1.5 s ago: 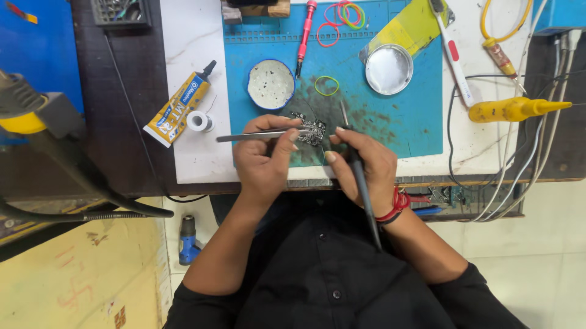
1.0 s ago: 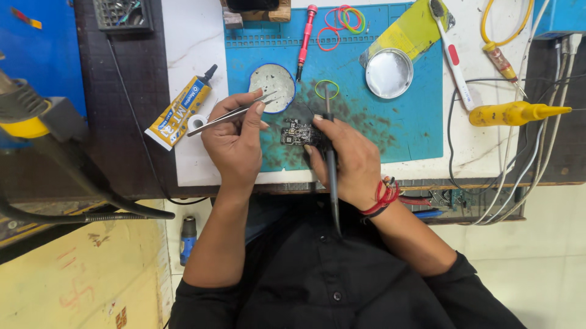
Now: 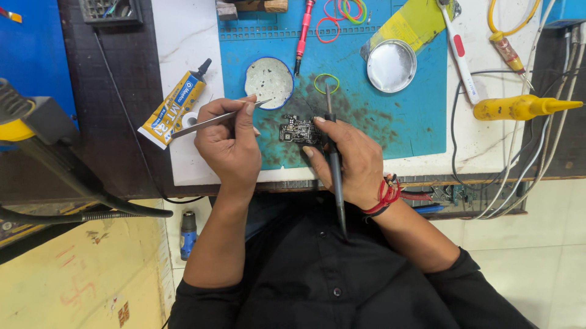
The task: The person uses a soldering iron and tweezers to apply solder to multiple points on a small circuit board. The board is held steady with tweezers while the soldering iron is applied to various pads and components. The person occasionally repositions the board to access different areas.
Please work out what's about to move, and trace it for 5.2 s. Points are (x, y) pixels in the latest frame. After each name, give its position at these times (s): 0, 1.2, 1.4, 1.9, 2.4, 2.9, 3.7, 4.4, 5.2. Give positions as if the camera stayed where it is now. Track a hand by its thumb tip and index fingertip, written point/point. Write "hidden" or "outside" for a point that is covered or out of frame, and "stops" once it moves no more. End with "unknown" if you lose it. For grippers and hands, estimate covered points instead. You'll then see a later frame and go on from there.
metal tweezers: (222, 119) (343, 128) (383, 109) outside hidden hidden hidden hidden hidden
dark gray soldering iron: (334, 159) (539, 170) (528, 142) outside hidden hidden hidden hidden hidden
small black circuit board: (299, 131) (402, 104) (461, 87) outside hidden hidden hidden hidden hidden
left hand: (247, 106)/(237, 104) (383, 110)/(377, 107) (434, 87)/(425, 80) outside unknown
right hand: (310, 151)/(321, 122) (472, 129)/(480, 103) (471, 131)/(519, 69) outside unknown

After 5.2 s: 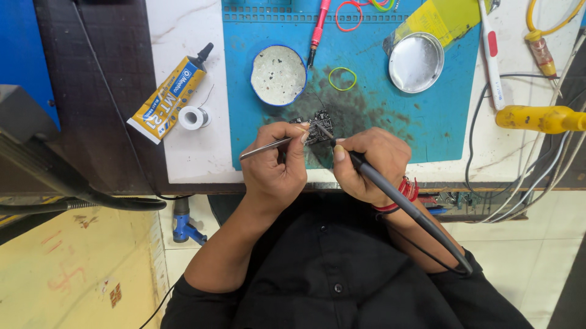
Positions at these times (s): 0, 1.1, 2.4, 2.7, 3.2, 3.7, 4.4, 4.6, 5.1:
metal tweezers: (276, 144) (257, 144) (257, 135) (253, 135) (253, 134) (250, 135) stops
dark gray soldering iron: (378, 180) (327, 170) (323, 160) (319, 159) (318, 160) (315, 162) (283, 150) (285, 149) (310, 156)
small black circuit board: (315, 128) (284, 133) (283, 125) (279, 125) (278, 125) (275, 126) (267, 132) (264, 127) (267, 127)
left hand: (306, 130)/(299, 127) (276, 136)/(271, 134) (274, 128)/(270, 126) (270, 127)/(265, 125) (269, 127)/(264, 125) (266, 128)/(262, 126) (261, 130)/(256, 129) stops
right hand: (340, 145)/(349, 144) (300, 145)/(304, 145) (297, 137)/(301, 137) (293, 136)/(298, 137) (293, 137)/(298, 139) (291, 139)/(296, 140) (275, 141)/(267, 120) (271, 139)/(273, 120) (290, 142)/(291, 135)

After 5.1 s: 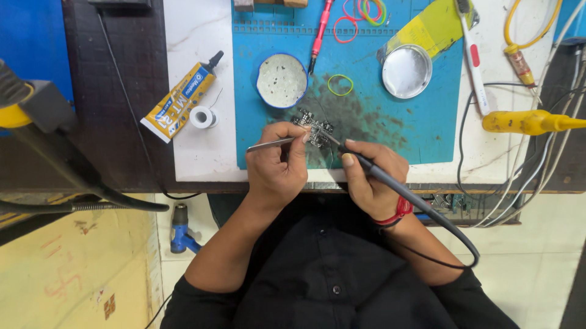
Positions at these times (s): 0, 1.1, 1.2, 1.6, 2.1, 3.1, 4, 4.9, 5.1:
metal tweezers: (281, 142) (279, 129) (279, 129) (280, 126) (286, 118) (287, 115) (287, 115) (277, 112) (280, 112)
dark gray soldering iron: (381, 175) (358, 166) (359, 165) (357, 160) (359, 148) (354, 141) stops
small black circuit board: (313, 129) (306, 116) (307, 116) (306, 114) (312, 106) (311, 103) (311, 106) stops
left hand: (304, 133)/(298, 130) (299, 121)/(295, 118) (300, 120)/(295, 118) (299, 117)/(294, 115) (304, 111)/(300, 108) (305, 108)/(300, 106) (304, 109)/(301, 107) (298, 107)/(293, 102) (298, 106)/(292, 102)
right hand: (347, 153)/(350, 142) (327, 143)/(331, 138) (327, 142)/(332, 138) (327, 137)/(331, 133) (331, 128)/(335, 122) (329, 123)/(333, 119) stops

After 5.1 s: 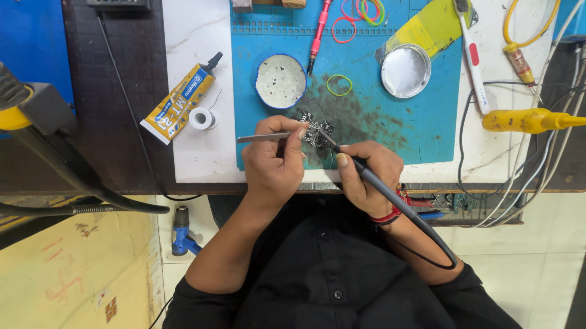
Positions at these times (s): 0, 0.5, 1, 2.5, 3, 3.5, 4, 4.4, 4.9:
metal tweezers: (277, 136) (282, 136) (286, 136) (286, 138) (249, 151) (255, 146) (265, 146) (269, 147) (272, 147)
dark gray soldering iron: (375, 182) (377, 183) (379, 183) (379, 185) (330, 190) (335, 186) (345, 187) (348, 189) (351, 189)
small black circuit board: (313, 130) (317, 128) (319, 126) (319, 129) (278, 142) (286, 135) (297, 134) (299, 134) (302, 135)
left hand: (301, 129)/(294, 122) (307, 128)/(299, 125) (310, 128)/(303, 125) (309, 130)/(303, 127) (268, 144)/(264, 141) (276, 139)/(271, 134) (286, 139)/(280, 134) (289, 138)/(283, 134) (292, 140)/(286, 135)
right hand: (341, 154)/(349, 151) (341, 153)/(350, 151) (344, 155)/(352, 153) (347, 156)/(355, 151) (303, 169)/(307, 163) (307, 164)/(313, 159) (316, 164)/(322, 159) (318, 165)/(325, 160) (322, 164)/(328, 160)

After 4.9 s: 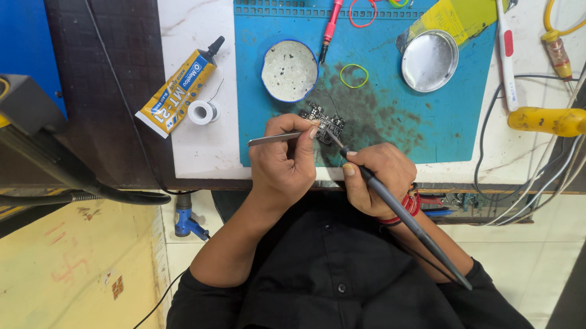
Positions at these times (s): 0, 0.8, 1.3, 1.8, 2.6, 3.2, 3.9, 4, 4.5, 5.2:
metal tweezers: (287, 137) (278, 137) (274, 136) (273, 136) (273, 137) (270, 136) (268, 133) (262, 134) stops
dark gray soldering iron: (383, 192) (370, 191) (366, 190) (365, 190) (361, 189) (358, 185) (361, 183) (357, 181) (331, 175) (349, 184)
small black circuit board: (324, 122) (313, 123) (310, 124) (309, 124) (307, 125) (304, 124) (305, 126) (305, 128) (296, 128) (294, 129)
left hand: (312, 128)/(304, 122) (303, 128)/(295, 123) (298, 128)/(292, 123) (298, 127)/(291, 123) (296, 127)/(289, 123) (293, 127)/(286, 123) (293, 124)/(285, 123) (289, 125)/(281, 120) (286, 124)/(279, 123) (283, 128)/(276, 124)
right hand: (347, 159)/(356, 155) (336, 160)/(344, 156) (331, 160)/(339, 156) (330, 161)/(338, 156) (330, 160)/(336, 156) (329, 156)/(335, 152) (333, 156)/(339, 151) (328, 154)/(336, 146) (312, 150)/(315, 135) (316, 156)/(324, 150)

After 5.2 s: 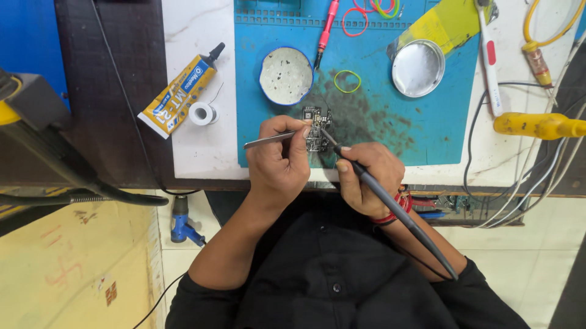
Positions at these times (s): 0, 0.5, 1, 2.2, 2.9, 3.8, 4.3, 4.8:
dark gray soldering iron: (375, 187) (375, 189) (374, 189) (374, 192) (372, 192) (351, 189) (367, 199) (365, 200)
left hand: (304, 128)/(298, 123) (307, 127)/(299, 123) (308, 128)/(299, 123) (306, 130)/(297, 125) (304, 130)/(296, 126) (303, 132)/(295, 129) (296, 131)/(288, 128) (297, 131)/(288, 130)
right hand: (339, 157)/(348, 151) (340, 159)/(348, 153) (340, 160)/(349, 153) (339, 162)/(347, 156) (339, 163)/(346, 159) (329, 168)/(346, 147) (333, 168)/(337, 164) (328, 168)/(333, 163)

